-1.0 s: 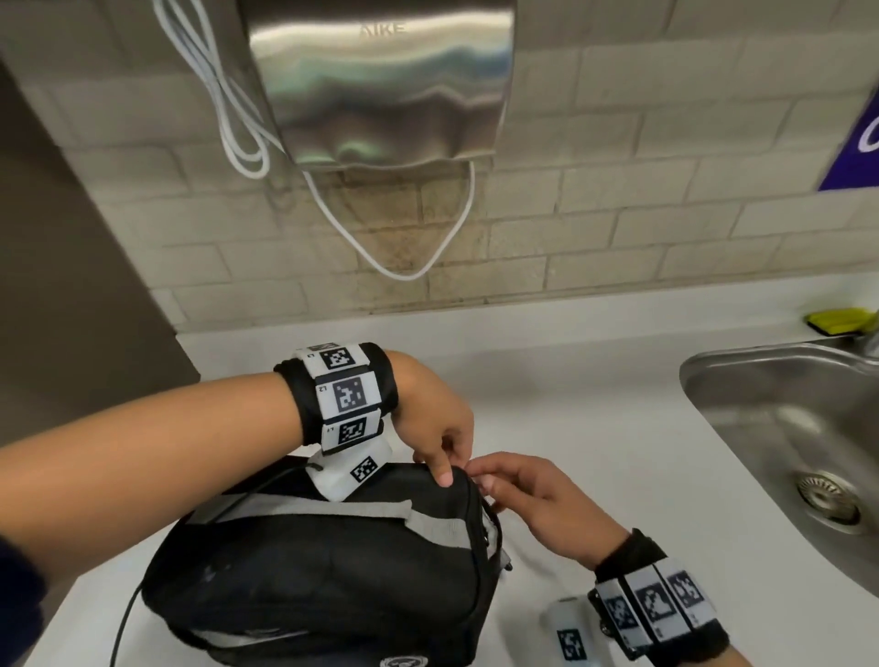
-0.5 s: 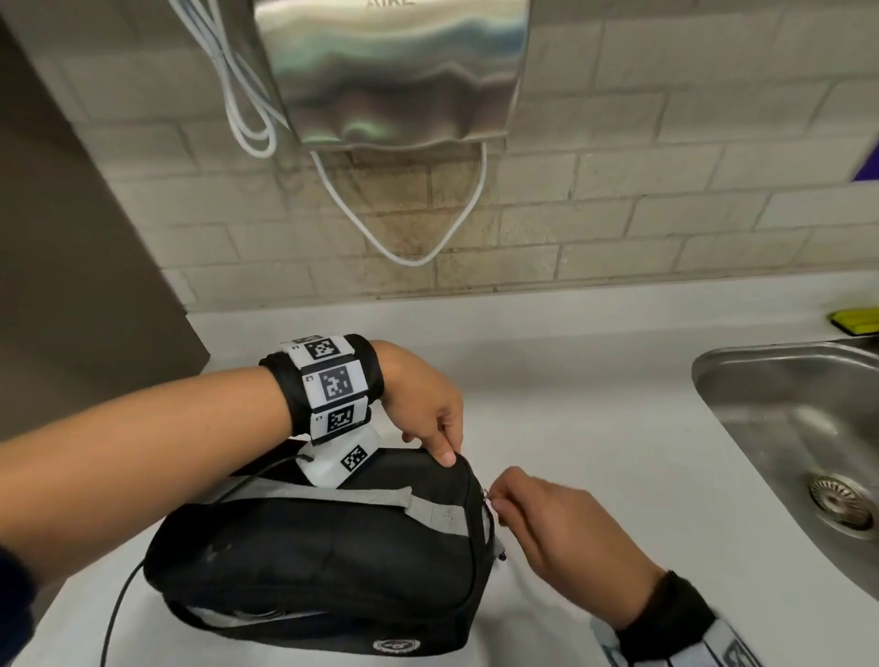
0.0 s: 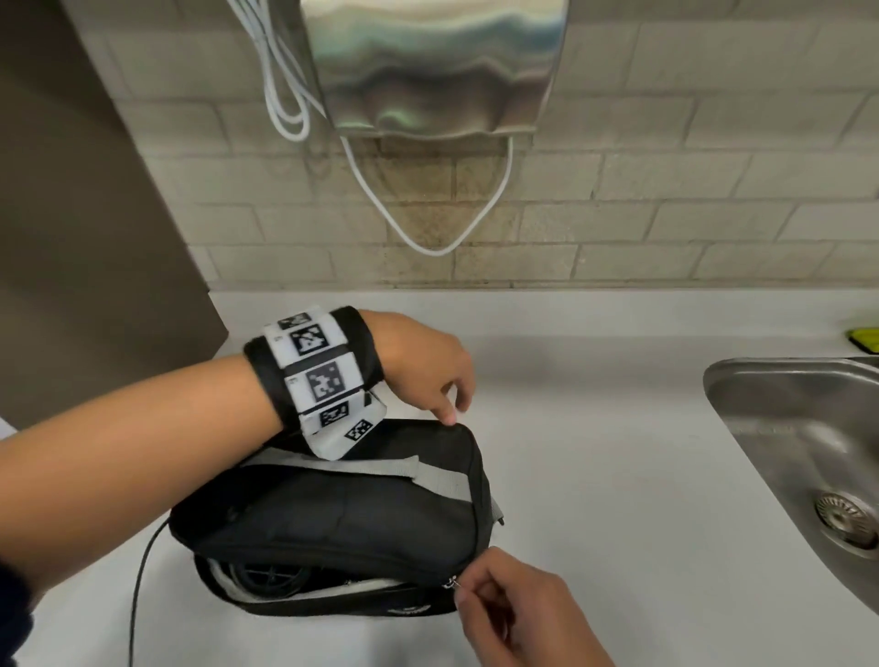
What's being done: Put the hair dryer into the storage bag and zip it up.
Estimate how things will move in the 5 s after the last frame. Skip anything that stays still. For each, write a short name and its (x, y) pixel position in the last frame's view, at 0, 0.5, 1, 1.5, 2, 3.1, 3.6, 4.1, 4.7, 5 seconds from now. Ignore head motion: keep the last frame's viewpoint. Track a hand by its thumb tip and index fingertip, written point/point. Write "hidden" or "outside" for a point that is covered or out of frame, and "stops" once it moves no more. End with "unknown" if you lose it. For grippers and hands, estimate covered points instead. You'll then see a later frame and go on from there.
black storage bag with grey strap: (336, 520) (337, 516) (334, 516) (353, 514) (356, 513) (375, 505) (368, 506) (366, 510) (347, 524) (394, 524)
left hand: (460, 417)/(462, 411) outside/(416, 666) (434, 601)/(444, 610) (330, 615)/(334, 627) (303, 601)/(318, 606) (208, 584)/(234, 596) (194, 549)/(219, 550) (223, 470)/(248, 471) (209, 535)/(223, 510) outside/(287, 566)
right hand: (455, 603)/(460, 598) (434, 635)/(454, 635) (453, 641)/(429, 601) (473, 556)/(470, 555) (479, 560)/(479, 561) (288, 619)/(294, 598) (243, 570)/(258, 574) (229, 596)/(248, 604) (344, 625)/(345, 619) (492, 610)/(497, 540)

